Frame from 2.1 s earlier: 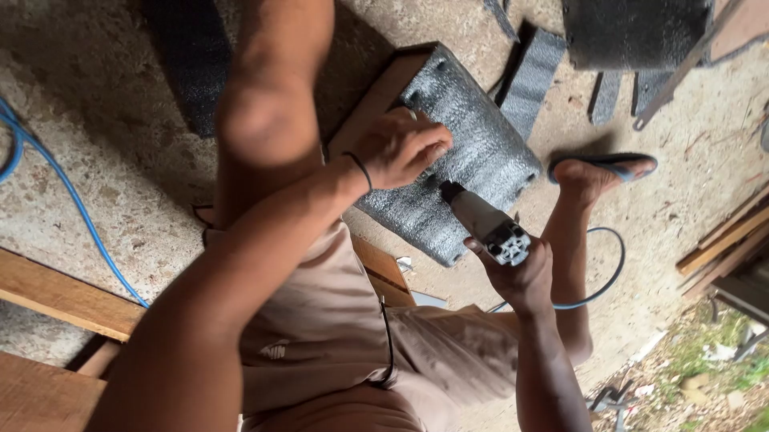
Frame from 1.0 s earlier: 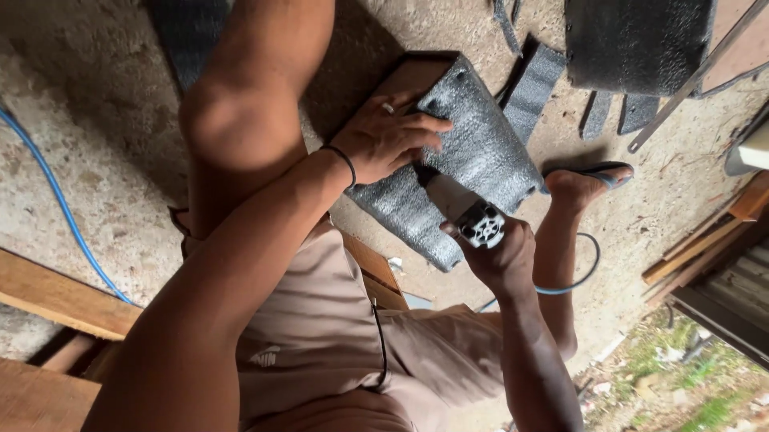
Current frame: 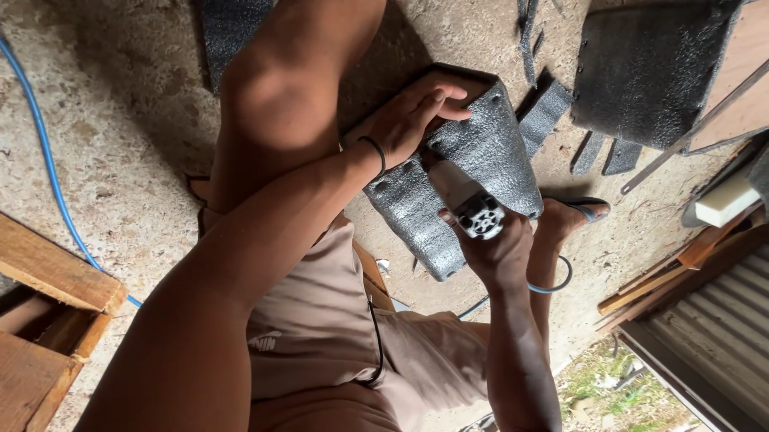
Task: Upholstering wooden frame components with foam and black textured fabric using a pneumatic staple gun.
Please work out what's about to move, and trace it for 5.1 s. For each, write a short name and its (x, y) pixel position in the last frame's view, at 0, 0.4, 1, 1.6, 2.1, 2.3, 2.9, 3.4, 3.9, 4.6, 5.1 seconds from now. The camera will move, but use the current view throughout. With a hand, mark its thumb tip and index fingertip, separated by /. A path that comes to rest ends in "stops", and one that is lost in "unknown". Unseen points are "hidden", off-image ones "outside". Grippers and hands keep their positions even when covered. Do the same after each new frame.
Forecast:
wooden box wrapped in black textured fabric: (445, 168) (441, 173) (476, 181) (491, 175) (464, 188) (463, 194) (449, 195) (456, 212) (471, 221) (476, 172) (504, 212)
gray pneumatic staple gun: (465, 198) (586, 217) outside outside stops
long flat metal blade: (691, 132) (691, 132) (691, 132) (709, 116) (748, 139) (768, 150) (571, 212) (552, 239) (582, 184) (599, 216) (623, 259)
left hand: (443, 89)/(462, 92) (450, 125)/(452, 100) (459, 147)/(439, 104) (471, 143)/(452, 86) (461, 135)/(458, 91) (460, 136)/(458, 94) (429, 122)/(429, 107) (443, 95)/(436, 89) (453, 191)/(416, 154) (410, 172)/(376, 163) (459, 280)/(449, 282)
right hand: (441, 224)/(489, 211) (610, 252)/(584, 213) (720, 145)/(756, 123) (640, 145)/(667, 149) (664, 198)/(675, 199) (736, 179)/(748, 171) (534, 227)/(523, 235) (531, 238)/(525, 244) (526, 212)/(516, 202) (533, 250)/(530, 252) (531, 277)/(537, 284)

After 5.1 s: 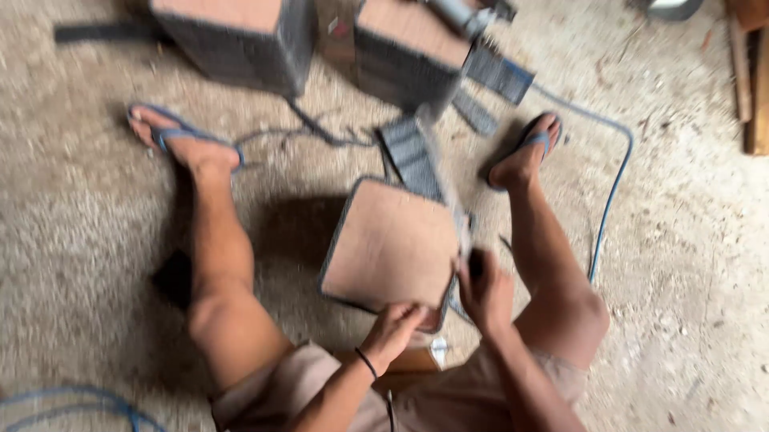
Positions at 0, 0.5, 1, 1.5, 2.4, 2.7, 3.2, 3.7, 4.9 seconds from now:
wooden box wrapped in black textured fabric: (392, 250) (394, 244) (394, 244) (399, 261) (399, 246) (395, 247) (398, 245) (398, 245) (407, 239)
long flat metal blade: (454, 210) (435, 234) (429, 247) (421, 264) (406, 255) (409, 249) (401, 249) (414, 234) (404, 216)
left hand: (422, 307)/(432, 311) (433, 246)/(437, 252) (424, 258)/(428, 263) (391, 210)/(394, 190) (381, 192)/(382, 164) (384, 194)/(382, 167) (381, 195)/(381, 168) (383, 195)/(382, 166) (377, 191)/(384, 163)
right hand: (455, 262)/(471, 259) (444, 317)/(466, 296) (437, 321)/(461, 289) (415, 306)/(426, 285) (395, 285)/(416, 259) (396, 275)/(417, 252) (391, 288)/(408, 259) (399, 269)/(419, 245) (390, 246)/(409, 226)

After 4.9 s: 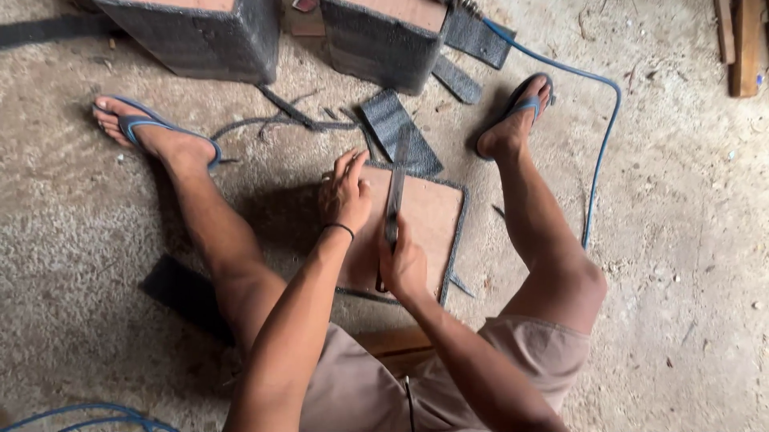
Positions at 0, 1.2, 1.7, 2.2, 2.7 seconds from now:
long flat metal blade: (393, 210) (369, 206) (361, 230) (365, 244) (358, 251)
long thin strip of black fabric: hidden (387, 152) (370, 164) (358, 144) (348, 138)
left hand: (363, 189)/(365, 159) (394, 160)/(388, 157) (390, 138)/(381, 138) (368, 111)/(357, 116) (353, 99)/(340, 107)
right hand: (383, 242)/(400, 219) (367, 250)/(381, 218) (380, 285)/(377, 246) (408, 283)/(386, 253) (410, 279)/(378, 254)

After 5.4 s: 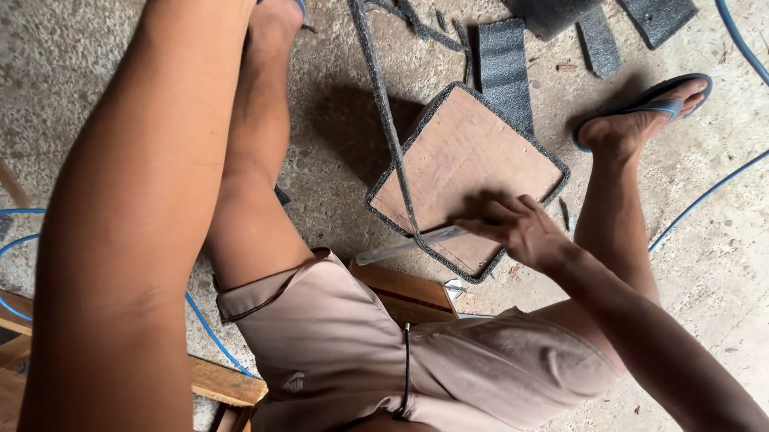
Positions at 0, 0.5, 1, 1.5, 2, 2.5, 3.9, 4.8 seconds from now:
wooden box wrapped in black textured fabric: (466, 178) (466, 178) (466, 178) (458, 141) (487, 104) (473, 103) stops
long flat metal blade: (427, 240) (452, 242) (661, 80) (562, 125) (480, 179) (421, 143) (443, 171) (482, 209)
long thin strip of black fabric: hidden hidden (422, 77) (422, 77) (469, 34) (450, 19) (367, 23) (386, 89)
right hand: (505, 223)/(459, 217) (544, 232)/(485, 210) (636, 134)/(654, 119) (537, 179)/(528, 183) (495, 243)/(509, 216) (452, 177)/(448, 150) (502, 195)/(486, 174) (536, 220)/(519, 203)

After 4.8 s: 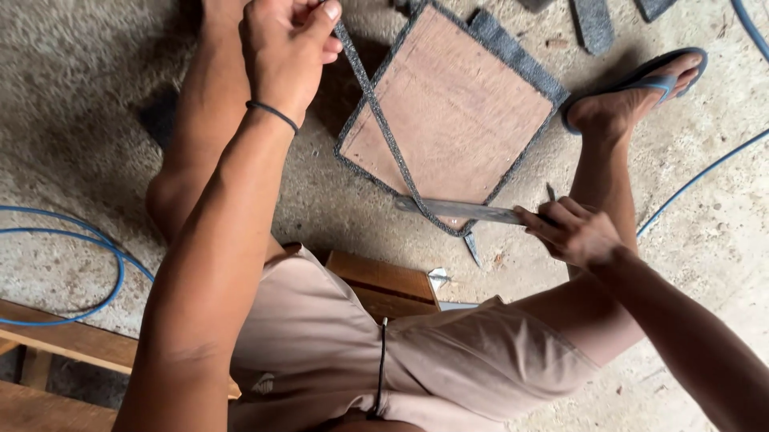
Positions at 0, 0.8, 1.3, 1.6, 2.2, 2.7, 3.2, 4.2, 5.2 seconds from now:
wooden box wrapped in black textured fabric: (447, 118) (447, 118) (466, 113) (449, 106) (456, 80) (456, 80) (456, 80) (449, 116) (439, 167)
long flat metal blade: (475, 211) (500, 208) (593, 52) (604, 53) (446, 150) (434, 143) (542, 145) (561, 95) (537, 193)
long thin strip of black fabric: (367, 90) (386, 103) (412, 91) (412, 91) (439, 73) (402, 84) (341, 62) (247, 24) (247, 24)
left hand: outside/(336, 7) (292, 4)/outside (386, 179)/(331, 165) (421, 177)/(388, 153) (368, 92)/(360, 93) (363, 84)/(354, 88) (335, 44)/(335, 41) (375, 32)/(390, 54) (358, 159)/(352, 149)
right hand: (531, 224)/(514, 207) (567, 210)/(540, 195) (579, 86)/(578, 72) (566, 102)/(555, 122) (489, 200)/(495, 171) (482, 149)/(464, 132) (587, 178)/(590, 156) (542, 119)/(534, 127) (511, 219)/(504, 210)

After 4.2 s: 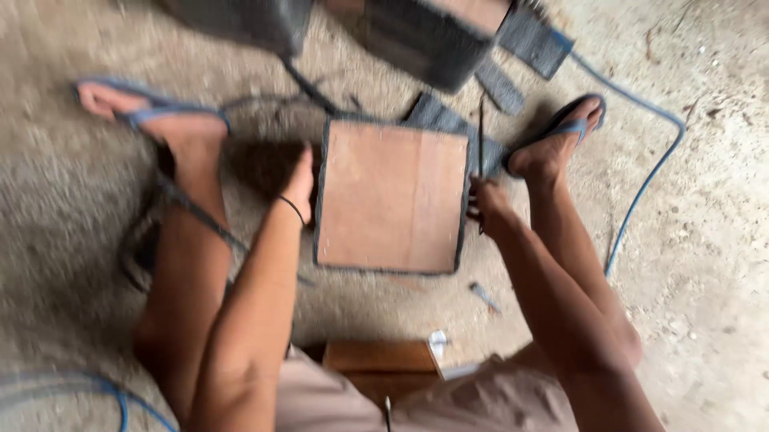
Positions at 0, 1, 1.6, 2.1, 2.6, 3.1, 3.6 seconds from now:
wooden box wrapped in black textured fabric: (392, 196) (395, 240) (382, 223) (387, 222) (383, 226) (381, 234) (386, 230)
long flat metal blade: (481, 156) (490, 240) (525, 231) (505, 223) (510, 233) (503, 240) (490, 233)
left hand: (312, 147)/(330, 158) (322, 251)/(317, 241) (325, 249)/(307, 228) (328, 247)/(315, 224) (327, 248)/(286, 226) (325, 257)/(290, 231) (334, 255)/(315, 230)
right hand: (472, 178)/(469, 184) (474, 268)/(466, 262) (488, 253)/(488, 250) (472, 257)/(472, 250) (473, 257)/(477, 245) (472, 260)/(472, 251) (470, 261)/(465, 258)

